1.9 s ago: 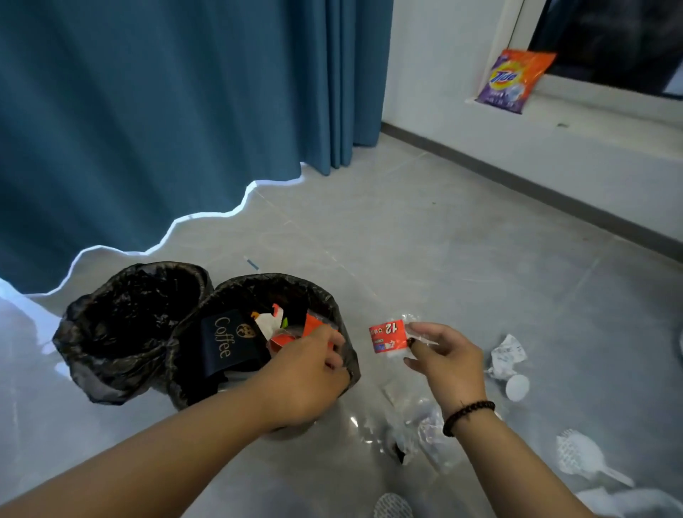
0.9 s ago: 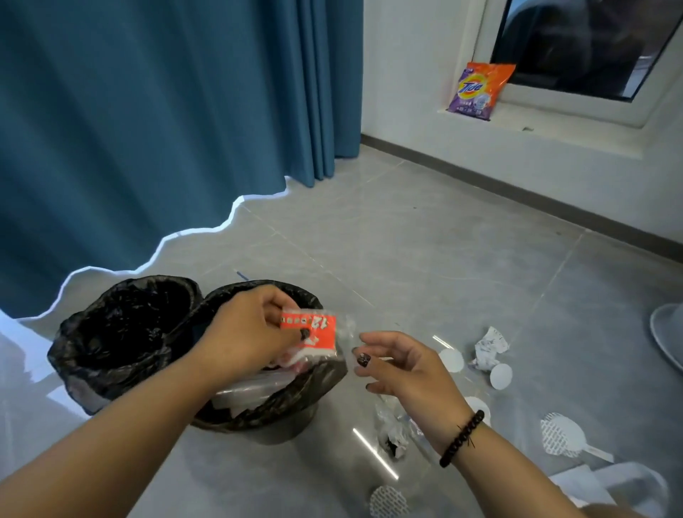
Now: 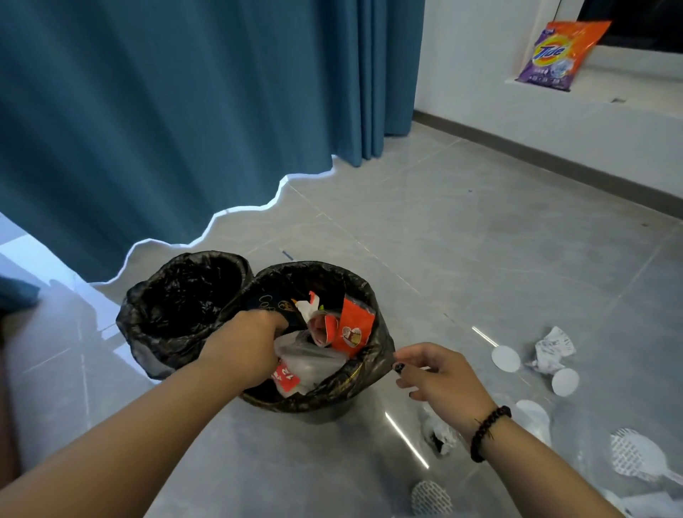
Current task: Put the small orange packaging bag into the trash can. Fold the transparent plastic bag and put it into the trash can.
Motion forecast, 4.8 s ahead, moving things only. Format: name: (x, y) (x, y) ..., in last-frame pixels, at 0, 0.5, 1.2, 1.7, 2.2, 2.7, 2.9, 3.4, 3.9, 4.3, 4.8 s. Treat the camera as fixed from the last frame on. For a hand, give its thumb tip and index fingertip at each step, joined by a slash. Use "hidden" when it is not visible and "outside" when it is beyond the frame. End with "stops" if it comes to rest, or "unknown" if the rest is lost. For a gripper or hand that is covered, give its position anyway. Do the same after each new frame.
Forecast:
crumpled white wrapper: (439, 433) (441, 434) (443, 436) (446, 355) (392, 331) (311, 315) (311, 299) stops
transparent plastic bag: hidden hidden hidden hidden (435, 517) (435, 517) (435, 517) (435, 517) outside outside (455, 432)
left hand: (272, 351)/(289, 338) (355, 354)/(375, 343) (377, 341)/(394, 330) (393, 363)/(406, 333) (376, 324)/(374, 310) (300, 311)/(299, 297) (295, 297)/(294, 281) (306, 301)/(305, 286) (341, 370)/(346, 354) (361, 388)/(367, 367) (384, 398)/(381, 352)
right hand: (401, 370)/(393, 360) (417, 454)/(423, 426) (425, 476)/(434, 427) (455, 371)/(457, 356) (414, 370)/(414, 338) (419, 404)/(411, 397) (430, 426)/(415, 419) (436, 481)/(429, 454) outside/(427, 491) outside/(444, 509) (454, 430)/(454, 432)

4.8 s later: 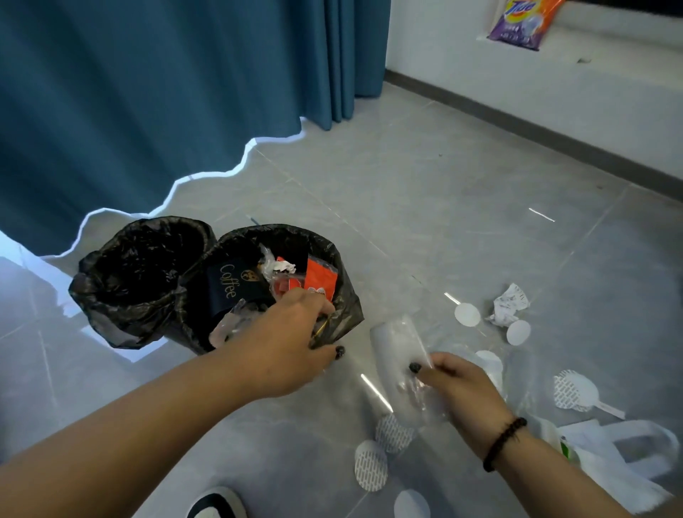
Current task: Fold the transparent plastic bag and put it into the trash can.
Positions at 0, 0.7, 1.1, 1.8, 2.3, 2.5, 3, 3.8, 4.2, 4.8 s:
transparent plastic bag: (406, 368) (400, 297) (398, 361) (378, 360) (392, 355) (386, 351) (385, 340) (381, 316) (387, 299) (325, 308)
left hand: (342, 344)/(340, 303) (400, 325)/(398, 297) (379, 361)/(394, 332) (367, 289)/(372, 294) (360, 293)/(381, 289) (366, 305)/(372, 277) (329, 271)/(351, 294) (362, 283)/(373, 288) (368, 284)/(367, 271) (288, 315)/(302, 312)
right hand: (410, 372)/(411, 374) (403, 341)/(384, 316) (425, 327)/(437, 276) (418, 331)/(415, 310) (455, 334)/(433, 307) (426, 326)/(423, 304) (415, 306)/(417, 286) (411, 302)/(407, 281) (407, 310)/(406, 285) (339, 297)/(342, 301)

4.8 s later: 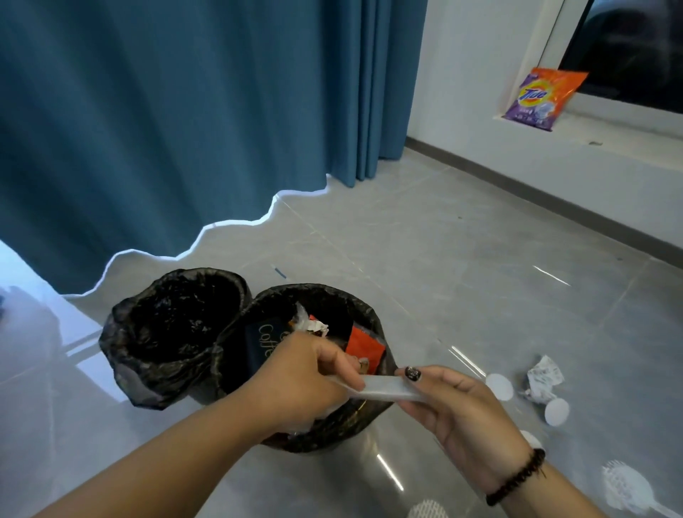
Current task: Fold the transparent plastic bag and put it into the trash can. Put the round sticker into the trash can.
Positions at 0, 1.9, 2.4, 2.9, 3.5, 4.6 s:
transparent plastic bag: (379, 388) (308, 324) stops
plain white round sticker: hidden hidden hidden outside outside (436, 448)
round sticker with printed backing: outside outside outside outside outside (426, 436)
round sticker with printed backing: (428, 509) (428, 509) (428, 509) (428, 509) (428, 509) (420, 433)
left hand: (343, 395)/(365, 397) (377, 366)/(392, 362) (426, 413)/(441, 407) (429, 408)/(443, 402) (426, 415)/(434, 404) (418, 394)/(428, 385)
right hand: (402, 382)/(399, 382) (463, 431)/(482, 424) outside outside outside (435, 439)/(441, 439)

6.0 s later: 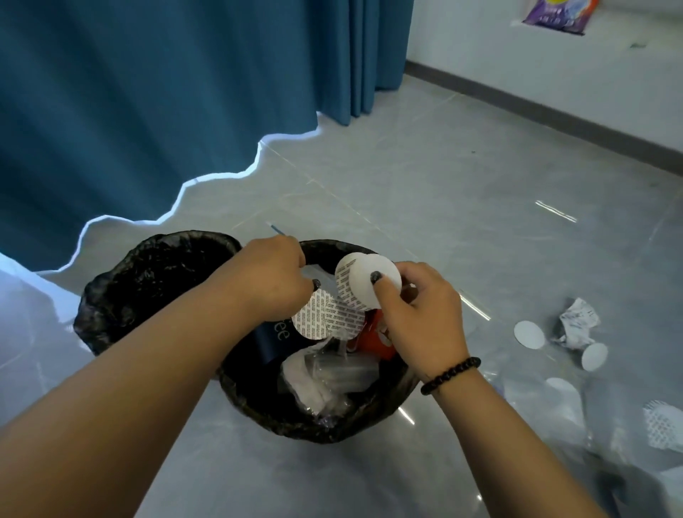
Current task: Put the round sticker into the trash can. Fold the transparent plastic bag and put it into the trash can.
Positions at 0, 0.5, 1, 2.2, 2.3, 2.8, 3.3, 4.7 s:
plain white round sticker: (376, 280) (326, 297) (325, 268) stops
round sticker with printed backing: (354, 280) (352, 323) stops
transparent plastic bag: (539, 406) (539, 406) (539, 406) (540, 393) (574, 370) (497, 310) (510, 332) (438, 327)
left hand: (311, 279)/(301, 275) (350, 258)/(345, 245) (510, 307)/(490, 291) (491, 414)/(493, 407) (486, 416)/(487, 405) (505, 272)/(494, 300) (511, 344)/(504, 335) (375, 319)/(389, 308)
right hand: (378, 274)/(374, 274) (370, 303)/(362, 281) (566, 375)/(554, 356) (547, 450)/(527, 420) (535, 400)/(528, 393) (546, 287)/(561, 270) (541, 323)/(552, 307) (489, 310)/(475, 288)

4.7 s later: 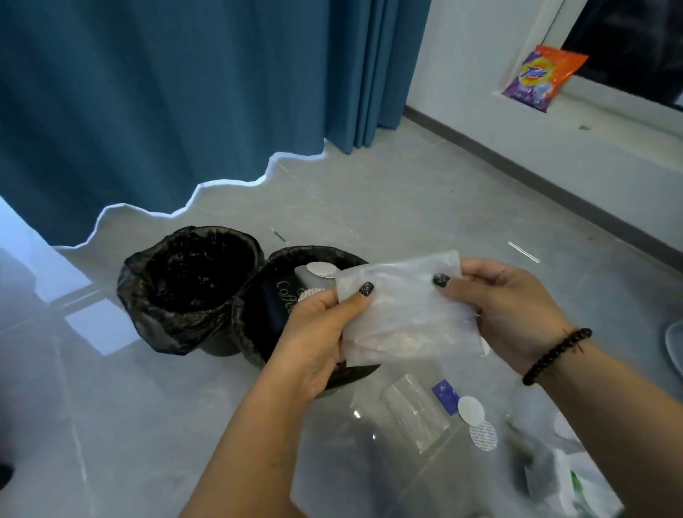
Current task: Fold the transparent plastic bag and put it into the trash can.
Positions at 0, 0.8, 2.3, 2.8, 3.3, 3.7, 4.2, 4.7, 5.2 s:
transparent plastic bag: (408, 308) (369, 322) (312, 336) (303, 350) (324, 326) (362, 319) stops
transparent plastic bag: (416, 411) (416, 411) (416, 411) (416, 411) (416, 411) (416, 411) (417, 404) (410, 410) (438, 399)
black-lined trash can with rubbish: (304, 315) (304, 315) (304, 315) (325, 316) (350, 302) (371, 304) (406, 309) stops
left hand: (373, 292)/(381, 289) (342, 312)/(331, 295) (277, 332)/(272, 324) (263, 349)/(261, 353) (298, 332)/(296, 334) (327, 330)/(330, 340) (382, 350)/(390, 364) (385, 390)/(387, 377) (404, 383)/(410, 366)
right hand: (436, 293)/(431, 283) (410, 308)/(380, 305) (338, 333)/(326, 335) (308, 346)/(297, 344) (325, 327)/(327, 332) (423, 340)/(415, 324) (422, 420)/(427, 389) (434, 409)/(435, 412) (454, 392)/(441, 377)

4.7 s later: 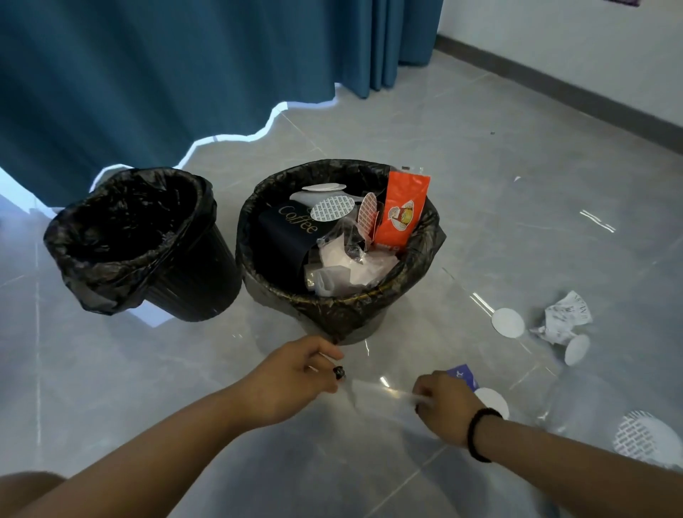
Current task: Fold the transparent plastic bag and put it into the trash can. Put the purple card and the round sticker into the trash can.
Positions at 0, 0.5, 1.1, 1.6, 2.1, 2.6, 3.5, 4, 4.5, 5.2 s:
transparent plastic bag: (386, 399) (395, 389) (416, 399) (412, 395) (427, 420) (458, 332) (363, 286) (354, 298) (360, 302) (346, 314)
black-lined trash can with rubbish: (337, 246) (337, 246) (337, 246) (337, 246) (337, 246) (337, 246) (337, 246) (354, 254) (357, 250) (344, 260)
left hand: (337, 373)/(344, 355) (356, 365)/(369, 341) (379, 383)/(385, 348) (377, 358)/(398, 353) (406, 444)/(418, 391) (305, 310)/(314, 328) (367, 350)/(370, 345) (346, 329)/(367, 338) (343, 327)/(362, 332) (446, 387)/(460, 388)
right hand: (423, 400)/(419, 406) (428, 382)/(407, 359) (438, 402)/(434, 365) (461, 407)/(448, 400) (462, 441)/(456, 418) (493, 343)/(492, 324) (371, 272)/(371, 240) (347, 296)/(333, 283) (383, 291)/(367, 266) (476, 420)/(484, 387)

